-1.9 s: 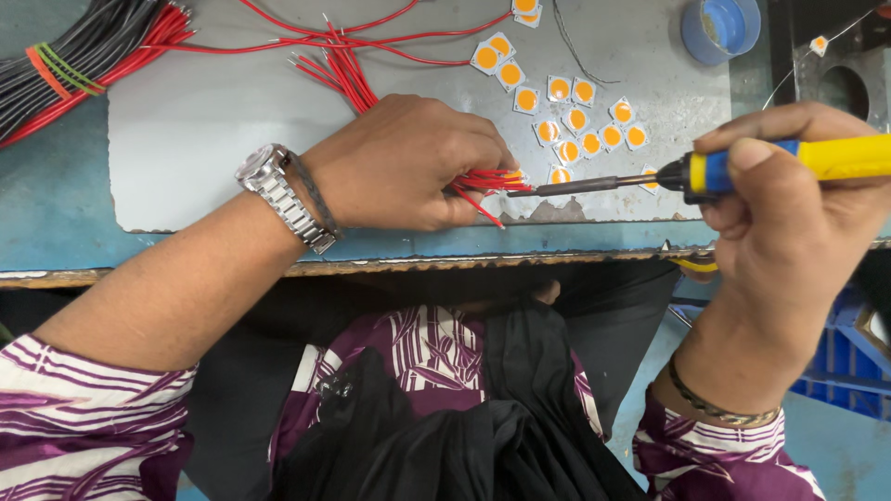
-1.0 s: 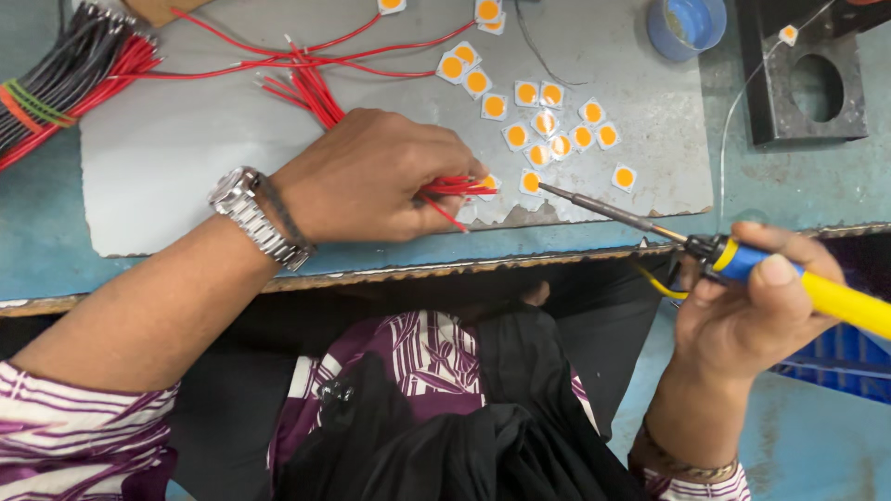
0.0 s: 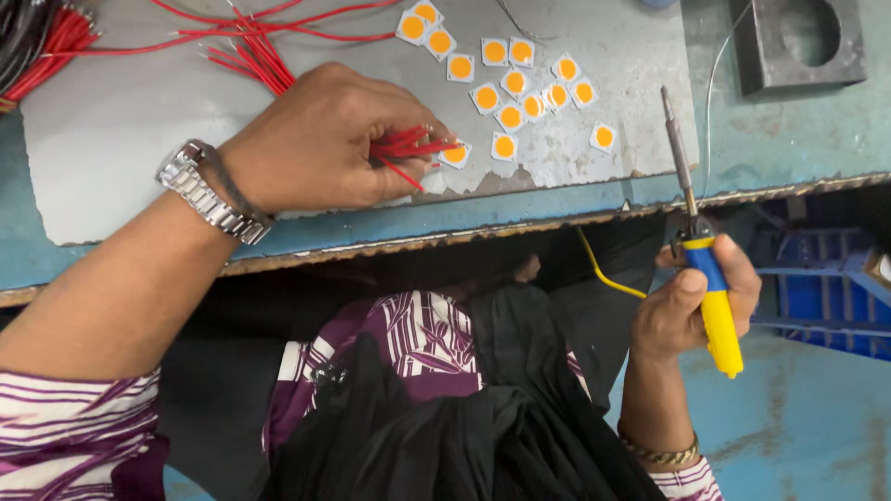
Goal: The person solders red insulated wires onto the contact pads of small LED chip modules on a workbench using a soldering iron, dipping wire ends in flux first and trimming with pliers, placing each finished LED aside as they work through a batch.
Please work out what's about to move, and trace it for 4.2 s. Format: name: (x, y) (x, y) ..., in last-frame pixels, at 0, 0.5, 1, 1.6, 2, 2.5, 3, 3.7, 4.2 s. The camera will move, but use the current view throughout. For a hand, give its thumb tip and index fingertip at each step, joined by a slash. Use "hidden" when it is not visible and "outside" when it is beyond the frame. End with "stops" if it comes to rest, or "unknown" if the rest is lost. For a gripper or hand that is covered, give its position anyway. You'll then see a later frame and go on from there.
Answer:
yellow and blue soldering iron: (697, 242) (757, 286) (819, 264) (793, 229) outside outside hidden hidden hidden
bunch of red wires: (334, 118) (421, 146) (478, 158) (405, 126) (364, 101) (299, 82) (208, 90) (212, 91) (207, 108)
left hand: (416, 181)/(438, 138) (483, 205)/(473, 195) (540, 186)/(531, 164) (487, 144)/(476, 131) (447, 121)/(435, 112) (396, 93)/(363, 100) (336, 85)/(304, 85) (311, 84)/(296, 75) (311, 96)/(291, 77)
right hand: (694, 282)/(727, 244) (754, 338)/(783, 295) (819, 310)/(838, 275) (793, 274)/(801, 246) outside outside outside outside unknown

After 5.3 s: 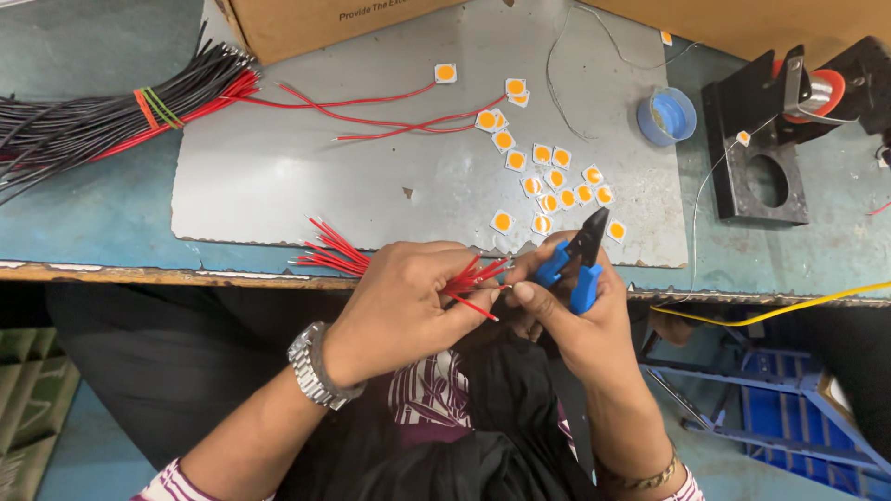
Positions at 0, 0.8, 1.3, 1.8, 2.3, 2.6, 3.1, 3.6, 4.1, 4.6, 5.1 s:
bunch of red wires: (404, 274) (391, 268) (380, 258) (392, 265) (393, 268) stops
blue-handled cutting pliers: (578, 260) (557, 254) (528, 313) (511, 330) (513, 333) (515, 333) (520, 335) stops
left hand: (489, 298)/(471, 289) (476, 297)/(476, 292) (466, 286)/(463, 285) (472, 297)/(480, 286) (472, 303)/(482, 292) (473, 304)/(484, 294) (488, 307)/(482, 299) stops
right hand: (521, 287)/(543, 253) (504, 287)/(519, 254) (553, 327)/(501, 287) (522, 350)/(482, 317) (518, 358)/(485, 319) (519, 360)/(489, 324) (524, 366)/(494, 323) (518, 371)/(495, 326) stops

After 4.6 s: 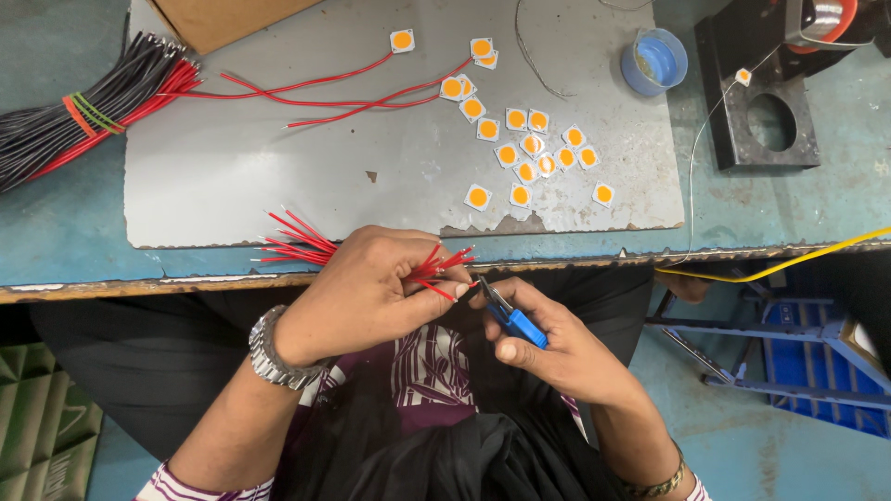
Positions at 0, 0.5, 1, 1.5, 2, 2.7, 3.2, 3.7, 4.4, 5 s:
bunch of red wires: (365, 262) (365, 262) (362, 263) (355, 250) (330, 241) (418, 17) (402, 48) (400, 55) (401, 60) (402, 71)
blue-handled cutting pliers: (510, 315) (509, 315) (507, 315) (576, 301) outside outside stops
small blue flux cup: (653, 61) (653, 61) (653, 61) (653, 61) (653, 61) (635, 45) (521, 63) (514, 78) (534, 75) (510, 104)
left hand: (458, 295)/(449, 286) (456, 293)/(449, 284) (455, 295)/(446, 286) (438, 291)/(431, 281) (407, 276)/(386, 270) (483, 49)/(479, 52) (481, 68)/(474, 60) (478, 66)/(464, 65) (481, 81)/(474, 80) (485, 95)/(470, 93)
right hand: (495, 353)/(477, 309) (495, 353)/(478, 309) (496, 345)/(480, 315) (582, 316)/(535, 278) outside (609, 65)/outside (508, 75)/outside (506, 89)/outside (526, 78)/outside (514, 105)/outside

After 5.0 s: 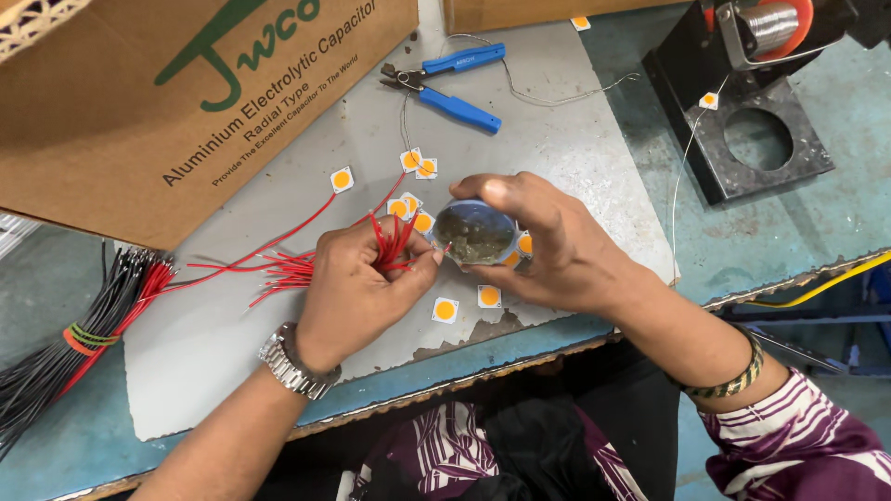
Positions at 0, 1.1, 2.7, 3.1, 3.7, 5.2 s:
yellow and blue soldering iron: hidden hidden hidden hidden (774, 327) (587, 377)
bunch of red wires: (341, 264) (336, 284) (374, 350) (319, 329) (341, 312) (331, 312)
small blue flux cup: (475, 232) (573, 148) (560, 157) stops
left hand: (435, 259)/(420, 257) (424, 303)/(405, 295) (413, 375)/(404, 358) (394, 367)/(393, 347) (392, 354)/(392, 333) (386, 350)/(374, 340)
right hand: (467, 264)/(490, 188) (547, 176)/(633, 58) unknown

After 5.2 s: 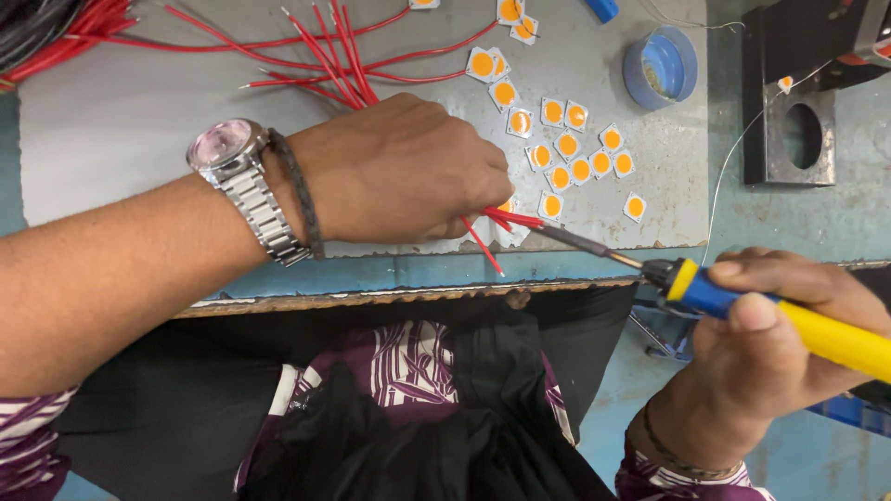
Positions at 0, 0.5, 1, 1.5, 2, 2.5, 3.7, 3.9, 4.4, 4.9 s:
yellow and blue soldering iron: (689, 283) (684, 277) (806, 314) (687, 303) (672, 285) (860, 316) (685, 285) (682, 276) (689, 284) (699, 281)
bunch of red wires: (411, 153) (406, 151) (390, 149) (385, 138) (384, 139) (375, 157) (384, 165) (384, 167) (389, 168) (393, 170)
square LED chip with orange center: (505, 205) (497, 206) (491, 210) (488, 199) (489, 196) (470, 208) (484, 210) stops
left hand: (463, 216)/(453, 201) (454, 221)/(459, 198) (446, 221)/(489, 201) (449, 204)/(484, 191) (457, 202)/(480, 192) (434, 227)/(447, 210) (456, 235)/(469, 206) (457, 245)/(465, 204) stops
right hand: (745, 300)/(787, 289) (751, 291)/(799, 282) (886, 347)/(848, 337) (739, 314)/(728, 299) (728, 295)/(722, 284) outside (740, 295)/(732, 282) (729, 276)/(715, 269) (734, 285)/(731, 277) (756, 293)/(761, 279)

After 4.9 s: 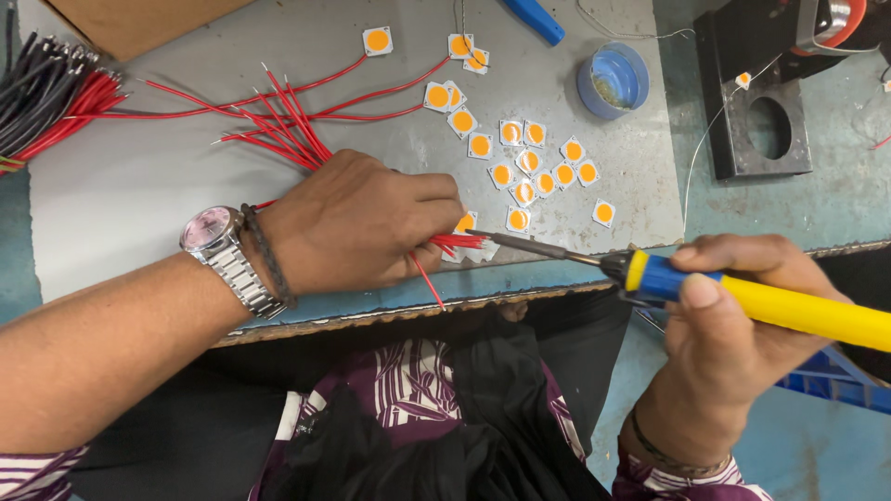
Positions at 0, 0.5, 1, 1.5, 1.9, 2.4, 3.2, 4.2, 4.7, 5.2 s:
yellow and blue soldering iron: (657, 276) (668, 336) (701, 345) (660, 282) (652, 278) (648, 260) (648, 259) (743, 243) (612, 194) (560, 185)
bunch of red wires: (362, 198) (350, 194) (355, 197) (369, 203) (370, 198) (368, 199) (367, 201) (355, 200) (321, 161) (322, 108)
square LED chip with orange center: (465, 223) (465, 226) (469, 230) (469, 231) (468, 230) (466, 231) (465, 234) (462, 234) (452, 161) (436, 182)
square LED chip with orange center: (518, 220) (518, 220) (518, 220) (518, 220) (518, 220) (518, 220) (518, 220) (518, 220) (518, 220) (484, 242)
left hand: (427, 258)/(426, 224) (427, 251)/(441, 226) (429, 254)/(437, 233) (429, 250)/(435, 230) (427, 243)/(424, 230) (424, 246)/(417, 232) (425, 247)/(420, 234) (421, 247)/(424, 232) (407, 182)/(371, 163) (403, 145)/(385, 147)
right hand: (706, 283)/(716, 269) (652, 381)/(680, 358) (721, 400)/(742, 360) (717, 293)/(709, 279) (695, 277)/(698, 263) (698, 244)/(689, 247) (701, 239)/(702, 241) (802, 303)/(794, 254) (553, 254)/(593, 228) (498, 257)/(544, 230)

